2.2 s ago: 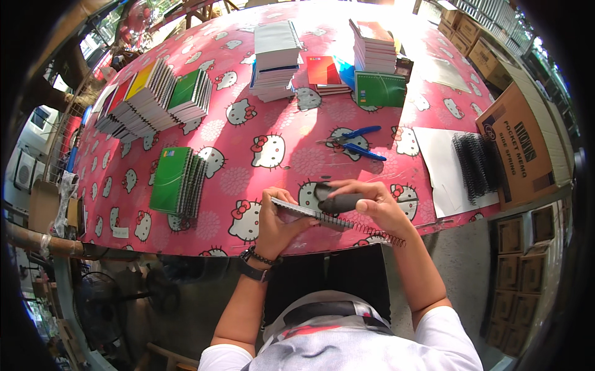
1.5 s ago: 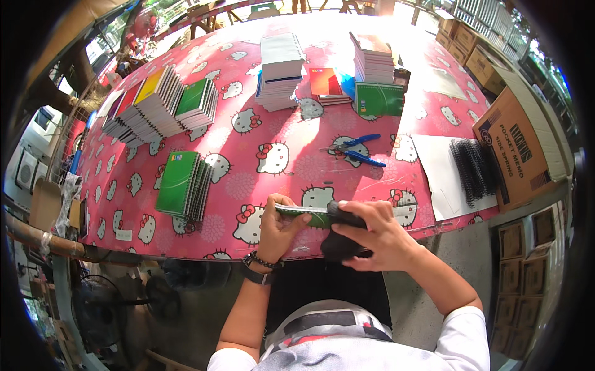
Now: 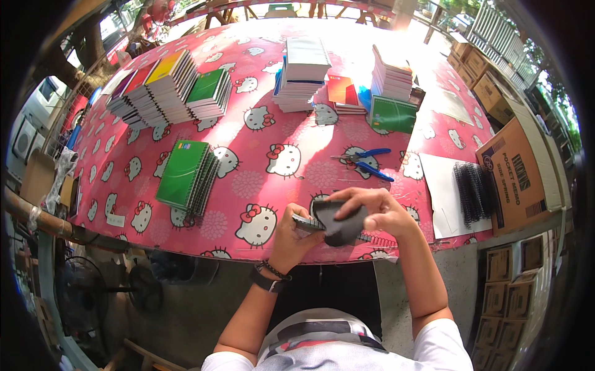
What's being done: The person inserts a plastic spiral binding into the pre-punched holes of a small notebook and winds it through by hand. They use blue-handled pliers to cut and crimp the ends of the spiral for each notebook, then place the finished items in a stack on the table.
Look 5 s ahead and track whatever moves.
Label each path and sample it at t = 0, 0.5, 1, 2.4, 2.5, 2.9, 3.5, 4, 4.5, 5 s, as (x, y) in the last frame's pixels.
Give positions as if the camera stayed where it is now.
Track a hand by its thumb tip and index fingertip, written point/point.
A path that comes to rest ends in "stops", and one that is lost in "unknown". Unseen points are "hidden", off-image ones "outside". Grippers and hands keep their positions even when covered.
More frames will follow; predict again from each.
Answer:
green pocket notebook: (316, 227) (332, 231) (330, 227) (331, 262) (316, 270) (306, 267) (147, 170) (180, 169) stops
green pocket notebook: (393, 115) (393, 115) (393, 115) (393, 115) (393, 115) (393, 115) (393, 115) (393, 115) (391, 119) (410, 126)
black rubber pad: (339, 223) (350, 182) (375, 190) stops
black spiral coil: (351, 236) (341, 231) (329, 212) hidden hidden hidden (125, 167) (197, 174) stops
left hand: (324, 233)/(305, 217) (328, 234)/(307, 217) (319, 219)/(319, 208) (322, 249)/(312, 250) (308, 251)/(296, 250) (302, 246)/(292, 238) (129, 198)/(129, 193) (151, 192)/(147, 181) (249, 233)/(239, 221) (281, 224)/(268, 206)
right hand: (352, 227)/(337, 211) (345, 205)/(350, 172) (337, 223)/(333, 208) (325, 253)/(329, 243) (313, 255)/(315, 244) (305, 254)/(305, 241) (391, 237)/(388, 226) (418, 202)/(416, 197) (407, 116)/(414, 115) (426, 135)/(431, 131)

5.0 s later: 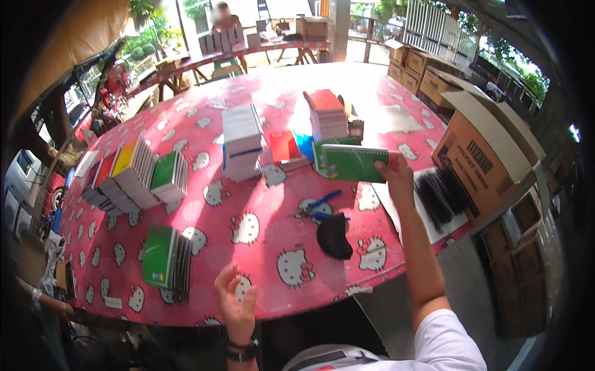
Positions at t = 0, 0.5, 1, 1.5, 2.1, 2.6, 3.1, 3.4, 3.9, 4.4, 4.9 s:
green pocket notebook: (354, 163) (292, 281) (303, 277) (300, 276) (297, 277) (291, 280) (290, 283) stops
black spiral coil: hidden hidden hidden (423, 201) (374, 241) (336, 262) (335, 272) stops
left hand: (255, 287)/(240, 273) (276, 285)/(266, 275) (291, 281)/(299, 271) (287, 283)/(298, 272) (295, 280)/(299, 273) (293, 281)/(298, 276) (296, 282)/(301, 277) (305, 283)/(307, 274) (308, 281)/(306, 274) (308, 282)/(306, 274) (313, 280)/(307, 275)
right hand: (374, 165)/(378, 159) (312, 267)/(312, 264) (410, 197)/(415, 189) (422, 190)/(427, 186) (380, 235)/(366, 220) (325, 265)/(317, 255) (331, 277)/(321, 271) (329, 274)/(317, 259) (331, 275)/(324, 267) (331, 278)/(324, 267) (330, 278)/(328, 274)

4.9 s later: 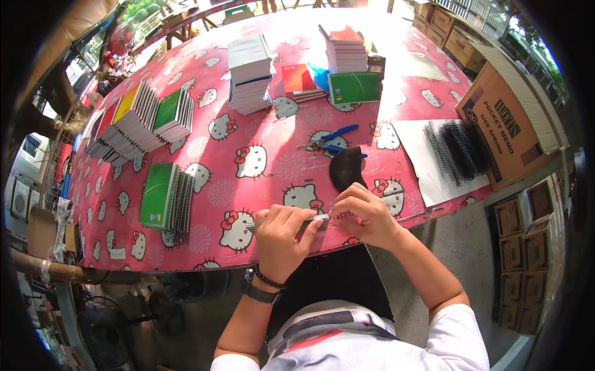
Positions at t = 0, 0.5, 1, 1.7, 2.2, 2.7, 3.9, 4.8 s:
green pocket notebook: (289, 223) (291, 226) (274, 215) (270, 213) (271, 215) (272, 215) (276, 221) (275, 225)
black rubber pad: (346, 167) (346, 167) (343, 168) (330, 175) stops
blue-handled pliers: (334, 141) (334, 141) (329, 139) (392, 136) (331, 212) (385, 170) (400, 168) (400, 168)
black spiral coil: (344, 215) (344, 218) (349, 204) (346, 191) (339, 189) (341, 189) (337, 209) (352, 213)
left hand: (319, 220)/(312, 215) (320, 222)/(312, 218) (305, 210)/(302, 197) (314, 202)/(304, 196) (310, 205)/(303, 199) (315, 206)/(305, 201) (312, 219)/(308, 208) (320, 228)/(310, 218)
right hand: (338, 220)/(336, 215) (340, 224)/(335, 213) (333, 144)/(339, 126) (384, 158)/(385, 148) (335, 229)/(342, 201) (373, 179)/(383, 167) (329, 218)/(324, 208) (341, 176)/(335, 155)

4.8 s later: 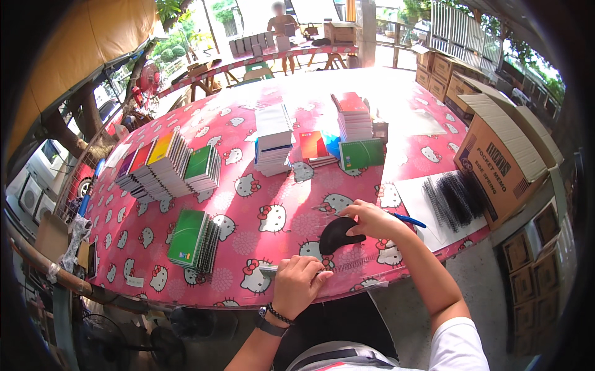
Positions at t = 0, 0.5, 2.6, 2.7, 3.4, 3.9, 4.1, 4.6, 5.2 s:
green pocket notebook: (292, 272) (294, 273) (298, 271) (297, 270) (302, 270) (302, 271) (302, 272) (317, 261) (324, 262)
black rubber pad: (339, 234) (346, 233) (333, 263) (328, 266) (324, 256) (311, 262) (310, 261) (336, 223) (336, 223)
black spiral coil: (358, 262) (359, 269) (348, 278) (346, 278) (335, 276) (327, 276) (324, 277) (318, 259) (326, 260)
left hand: (331, 275)/(322, 267) (329, 274)/(322, 266) (313, 275)/(272, 248) (313, 276)/(276, 249) (314, 275)/(284, 259) (314, 277)/(284, 261) (313, 277)/(284, 261) (327, 266)/(305, 253) (310, 263)/(308, 256)
right hand: (350, 232)/(345, 214) (362, 248)/(361, 225) (340, 261)/(325, 262) (338, 263)/(325, 263) (338, 252)/(318, 254) (319, 259)/(307, 256) (318, 260)/(305, 258) (318, 268)/(312, 250) (320, 268)/(320, 252)

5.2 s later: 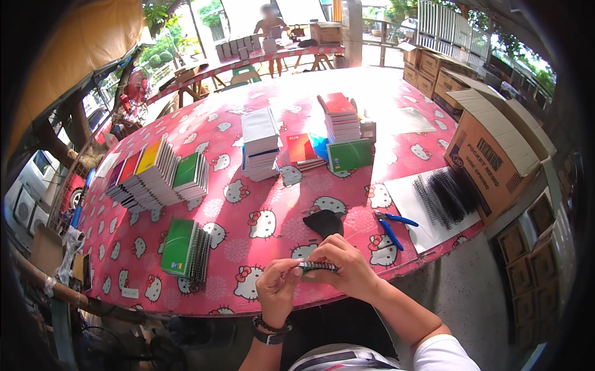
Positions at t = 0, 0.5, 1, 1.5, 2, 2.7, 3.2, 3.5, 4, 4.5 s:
green pocket notebook: (314, 268) (316, 274) (309, 286) (180, 252) (180, 245) stops
green pocket notebook: (350, 155) (350, 155) (350, 155) (350, 155) (350, 155) (350, 155) (307, 262) (301, 269) (314, 268) (302, 267)
black spiral coil: (317, 265) (318, 273) (302, 274) (169, 240) (193, 247) stops
left hand: (300, 269)/(299, 262) (300, 274)/(297, 267) (302, 274)/(296, 269) (145, 257)/(151, 253) (175, 213)/(178, 211) (187, 239)/(153, 208) (294, 274)/(281, 258) (290, 276)/(269, 257) (302, 272)/(313, 262) (298, 273)/(306, 261)
right hand: (311, 274)/(310, 258) (307, 282)/(306, 264) (304, 275)/(305, 267) (339, 270)/(334, 243) (339, 266)/(336, 256) (363, 147)/(372, 139) (330, 263)/(332, 254) (317, 258)/(318, 252) (415, 194)/(423, 185) (423, 193)/(428, 187)

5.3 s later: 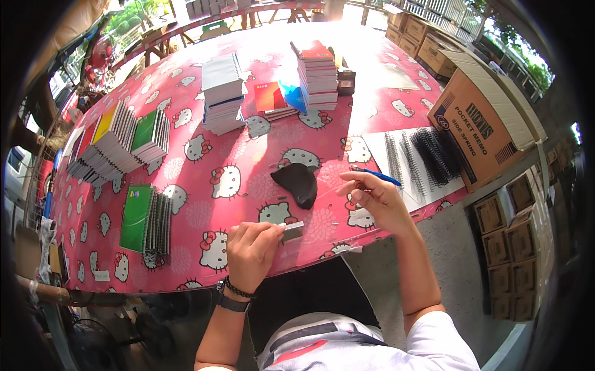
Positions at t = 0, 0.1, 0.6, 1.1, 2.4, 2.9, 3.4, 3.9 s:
green pocket notebook: (281, 233) (282, 232) (281, 234) (284, 232) (289, 235) (283, 236) (281, 236) (268, 239)
black spiral coil: (359, 188) (356, 189) (350, 202) (387, 183) (335, 219) (326, 226) (324, 224) (315, 236)
left hand: (278, 234)/(280, 228) (281, 232)/(282, 227) (282, 234)/(282, 228) (278, 235)/(280, 229) (282, 236)/(285, 231) (282, 238)/(283, 233) (282, 238)/(283, 232) (298, 244)/(297, 231)
right hand: (351, 194)/(342, 174) (348, 197)/(339, 175) (342, 209)/(343, 190) (386, 187)/(402, 180) (333, 225)/(323, 215) (318, 233)/(312, 224) (318, 232)/(311, 225) (318, 240)/(316, 227)

